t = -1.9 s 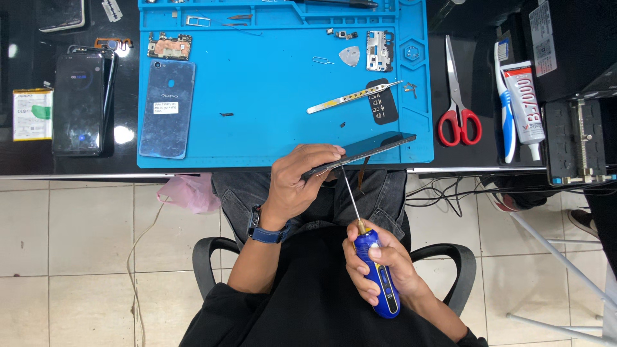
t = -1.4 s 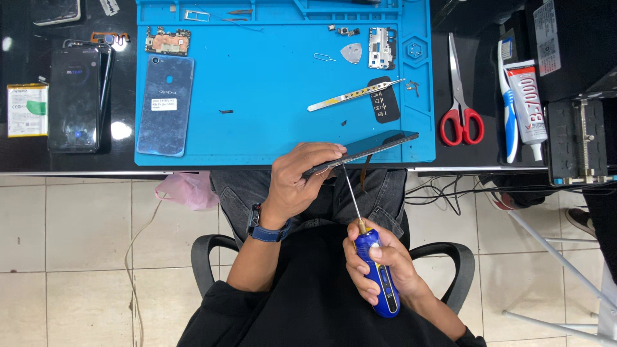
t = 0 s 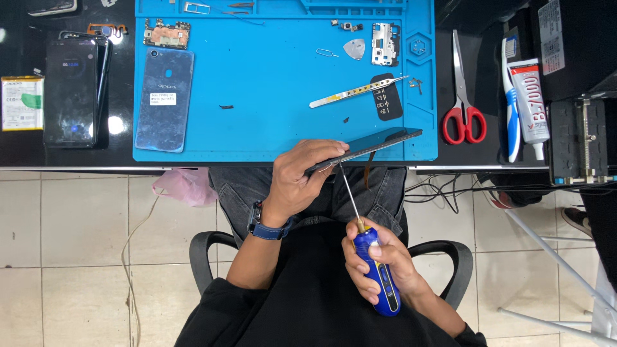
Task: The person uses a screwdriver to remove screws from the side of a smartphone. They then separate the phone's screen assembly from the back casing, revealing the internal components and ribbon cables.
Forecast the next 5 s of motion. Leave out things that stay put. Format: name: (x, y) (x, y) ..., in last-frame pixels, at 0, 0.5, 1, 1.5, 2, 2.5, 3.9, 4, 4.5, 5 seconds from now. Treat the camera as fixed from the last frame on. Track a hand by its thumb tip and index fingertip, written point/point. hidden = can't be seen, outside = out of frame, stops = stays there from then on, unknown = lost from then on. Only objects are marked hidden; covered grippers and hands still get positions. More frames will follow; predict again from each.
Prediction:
blue and yellow electric screwdriver: (375, 263) (377, 263) (376, 265) (375, 265) (380, 264) (378, 264) (386, 264) (387, 264) (399, 261) (395, 259)
right hand: (368, 249)/(354, 239) (372, 251)/(357, 240) (370, 251)/(356, 241) (369, 252)/(355, 242) (375, 253)/(358, 243) (372, 250)/(358, 240) (384, 250)/(368, 238) (384, 248)/(370, 237) (397, 244)/(381, 233) (392, 244)/(377, 233)

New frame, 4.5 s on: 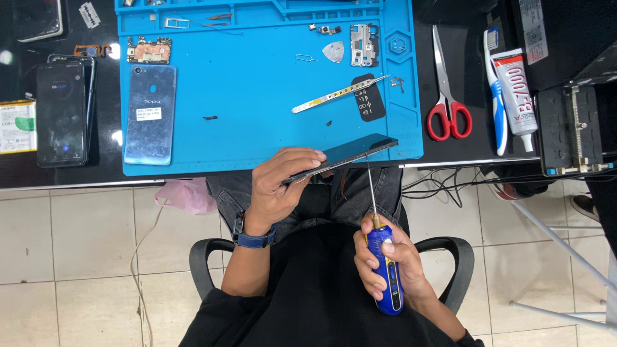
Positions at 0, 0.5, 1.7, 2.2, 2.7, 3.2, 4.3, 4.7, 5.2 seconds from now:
blue and yellow electric screwdriver: (385, 262) (381, 260) (389, 258) (389, 260) (391, 258) (394, 256) (384, 260) (368, 261) (366, 263)
right hand: (382, 245)/(367, 235) (377, 246)/(363, 235) (388, 241)/(373, 230) (387, 244)/(372, 232) (390, 241)/(375, 230) (394, 238)/(379, 226) (381, 243)/(366, 231) (362, 249)/(348, 238) (361, 250)/(348, 239)

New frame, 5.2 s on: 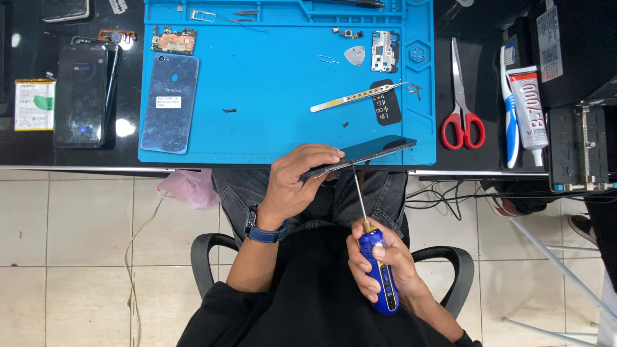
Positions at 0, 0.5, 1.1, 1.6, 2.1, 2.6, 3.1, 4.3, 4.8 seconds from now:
phone screen assembly with orange ribbon cables: (359, 156) (361, 154) (362, 154) (362, 154) (362, 155) (363, 154) (349, 156) (272, 144) (271, 140)
blue and yellow electric screwdriver: (377, 263) (358, 267) (357, 269) (357, 270) (360, 270) (360, 269) (376, 270) (360, 272) (363, 277)
left hand: (329, 165)/(337, 161) (332, 164)/(339, 158) (329, 165)/(341, 158) (331, 165)/(340, 158) (331, 165)/(340, 159) (328, 167)/(341, 159) (323, 164)/(318, 153) (294, 191)/(266, 149) (316, 198)/(263, 146)
right hand: (372, 250)/(359, 239) (349, 255)/(335, 246) (346, 258)/(334, 249) (347, 257)/(334, 248) (350, 258)/(336, 247) (351, 257)/(337, 248) (375, 260)/(359, 247) (351, 274)/(338, 258) (355, 285)/(343, 268)

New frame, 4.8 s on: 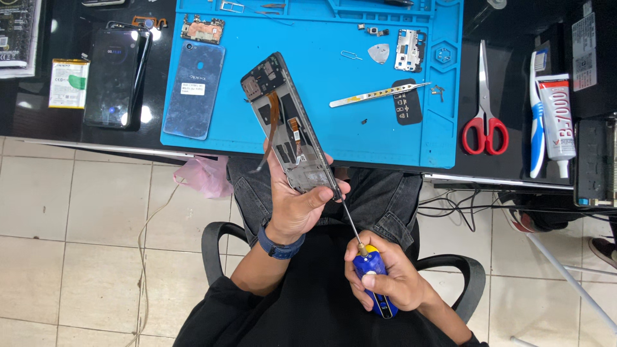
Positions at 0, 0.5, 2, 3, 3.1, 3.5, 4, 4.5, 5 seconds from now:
phone screen assembly with orange ribbon cables: (290, 130) (284, 137) (308, 130) (307, 129) (299, 123) (298, 127) (301, 133) (302, 130) (308, 130)
left hand: (330, 190)/(281, 136) (334, 200)/(317, 165) (330, 209)/(295, 134) (334, 206)/(295, 129) (331, 198)/(285, 125) (326, 206)/(282, 125) (330, 209)/(285, 134) (333, 203)/(286, 130) (331, 207)/(292, 130)

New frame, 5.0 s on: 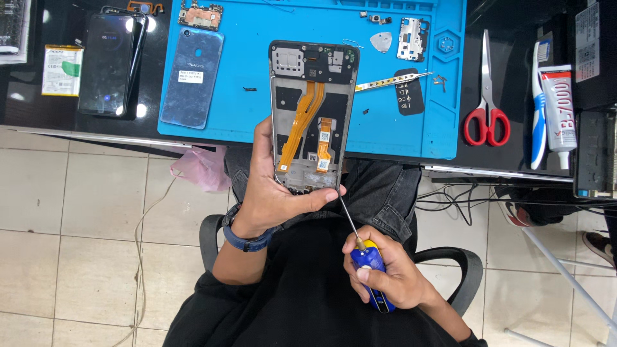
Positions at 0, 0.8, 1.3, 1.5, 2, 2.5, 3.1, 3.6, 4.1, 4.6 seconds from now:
phone screen assembly with orange ribbon cables: (310, 118) (318, 120) (323, 124) (326, 126) (329, 133) (333, 140) (314, 140) (303, 158) stops
left hand: (334, 196)/(294, 117) (335, 201)/(297, 118) (335, 204)/(299, 121) (336, 205)/(302, 122) (337, 214)/(309, 130) (335, 219)/(311, 132) (330, 198)/(301, 138) (326, 190)/(313, 143) (329, 187)/(315, 141) (328, 191)/(311, 145)

